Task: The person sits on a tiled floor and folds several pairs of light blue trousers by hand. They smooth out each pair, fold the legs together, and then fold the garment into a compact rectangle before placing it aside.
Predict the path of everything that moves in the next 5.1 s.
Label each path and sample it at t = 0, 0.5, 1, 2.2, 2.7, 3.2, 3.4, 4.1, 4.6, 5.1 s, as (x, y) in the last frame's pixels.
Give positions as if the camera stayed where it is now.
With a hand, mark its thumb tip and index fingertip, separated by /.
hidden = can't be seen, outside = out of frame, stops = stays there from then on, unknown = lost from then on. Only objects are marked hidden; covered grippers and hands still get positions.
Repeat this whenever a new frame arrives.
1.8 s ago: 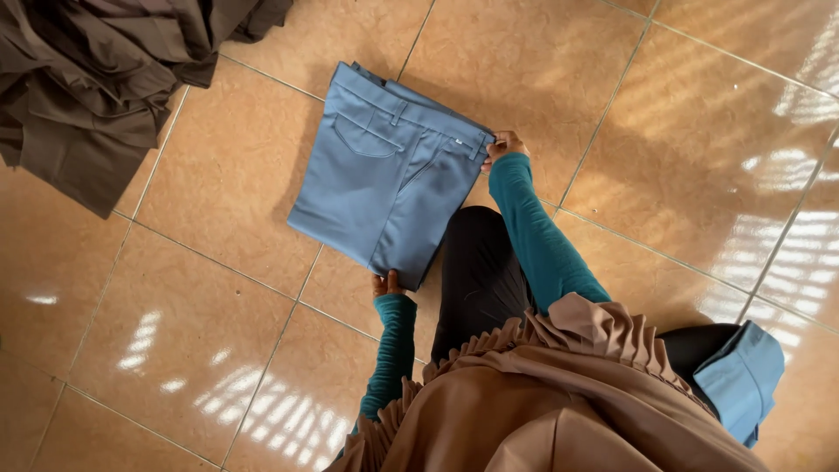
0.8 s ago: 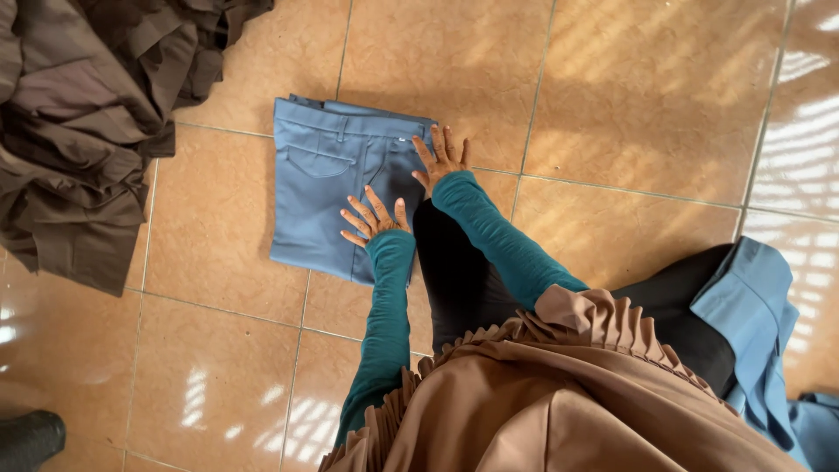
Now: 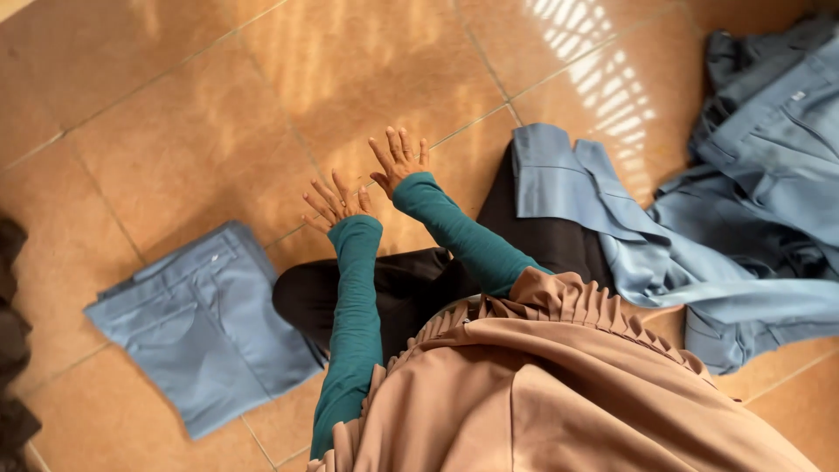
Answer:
light blue trousers: (787, 144) (787, 144) (787, 144) (721, 202) (738, 204) (759, 192) (771, 189) (713, 162) (750, 43) (581, 124)
left hand: (364, 188)/(335, 171) (573, 165)/(574, 129) (639, 208)/(636, 182) (559, 153)/(549, 123) (613, 138)/(609, 139) (628, 121)/(633, 102) (655, 121)/(689, 69) (601, 17)/outside outside (403, 116)/(408, 120)
right hand: (373, 174)/(372, 139) (584, 162)/(600, 138) (716, 195)/(758, 162) (641, 119)/(642, 124) (673, 128)/(661, 122) (677, 130)/(674, 134) (685, 121)/(679, 122) (760, 145)/(759, 151) (835, 44)/outside (534, 133)/(534, 133)

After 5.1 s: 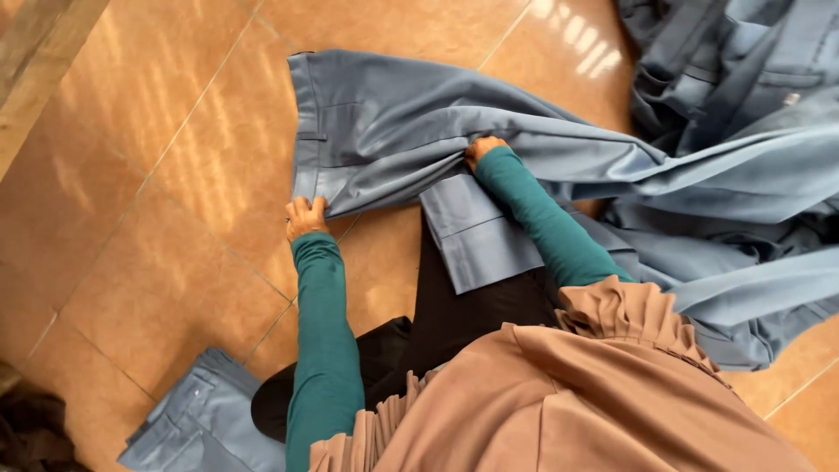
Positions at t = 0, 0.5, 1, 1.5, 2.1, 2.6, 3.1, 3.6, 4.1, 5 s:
light blue trousers: (505, 138) (367, 171) (362, 195) (304, 222) (292, 225) (297, 220) (300, 220) (287, 228) (308, 227) (340, 213)
left hand: (315, 206)/(319, 211) (242, 326)/(220, 322) (285, 247)/(310, 255) (175, 350)/(198, 335) (242, 311)/(216, 347) (355, 262)/(350, 250) (349, 261)/(345, 257) (348, 270)/(336, 251) (357, 273)/(347, 244) (303, 325)/(336, 293)
right hand: (463, 159)/(466, 158) (331, 228)/(333, 225) (328, 265)/(324, 265) (383, 232)/(378, 236) (407, 171)/(401, 162) (456, 146)/(466, 124) (462, 147)/(476, 129) (430, 138)/(436, 118) (423, 132)/(417, 117) (412, 162)/(413, 124)

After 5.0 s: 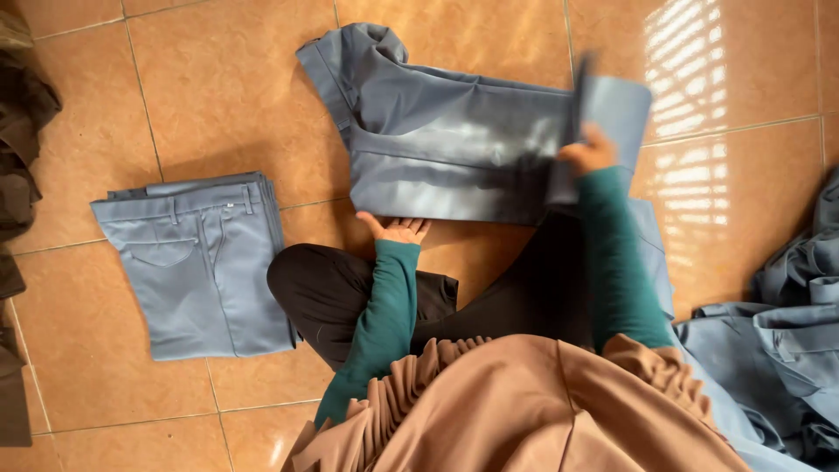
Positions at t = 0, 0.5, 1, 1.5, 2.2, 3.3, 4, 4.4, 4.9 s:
light blue trousers: (465, 144) (462, 134) (409, 129) (486, 140) (477, 135) (421, 102) (414, 101) (451, 114) (434, 126)
left hand: (363, 212)/(399, 207) (357, 152)/(369, 161) (211, 140)/(196, 163) (462, 121)/(472, 110) (488, 53)/(487, 50) (518, 202)/(523, 199) (418, 163)/(409, 140) (464, 205)/(455, 170) (507, 232)/(493, 232)
right hand: (557, 154)/(582, 124) (509, 188)/(522, 146) (503, 178)/(510, 150) (758, 187)/(770, 184) (707, 211)/(716, 202) (512, 105)/(525, 70) (565, 156)/(586, 137) (626, 137)/(634, 108) (438, 159)/(452, 118)

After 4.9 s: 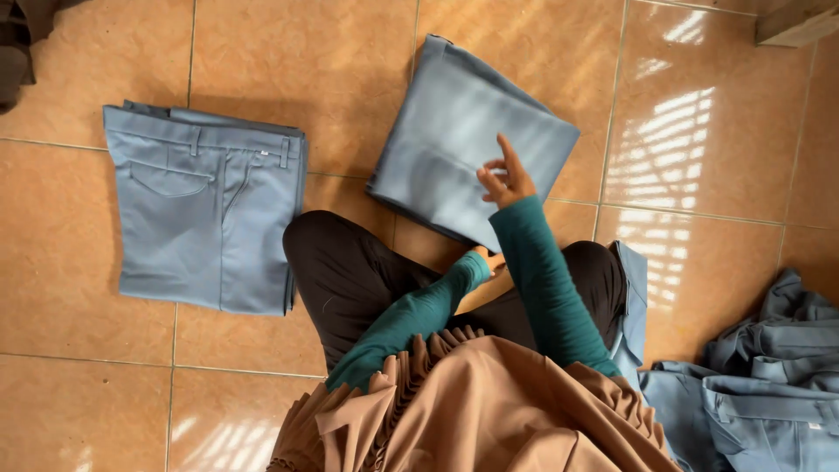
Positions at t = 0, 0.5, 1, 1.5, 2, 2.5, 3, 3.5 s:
light blue trousers: (469, 144) (455, 149) (475, 157) (411, 160) (462, 153) stops
left hand: (512, 259)/(494, 257) (384, 184)/(353, 189) (406, 196)/(386, 194) (420, 163)/(382, 159) (496, 216)/(486, 211) (446, 231)/(431, 240) (440, 230)/(429, 239) (449, 224)/(438, 235)
right hand: (480, 175)/(502, 143) (469, 252)/(480, 216) (473, 258)/(497, 222) (456, 240)/(453, 226) (472, 252)/(484, 241) (512, 183)/(527, 178) (522, 144)/(538, 145) (511, 133)/(520, 130)

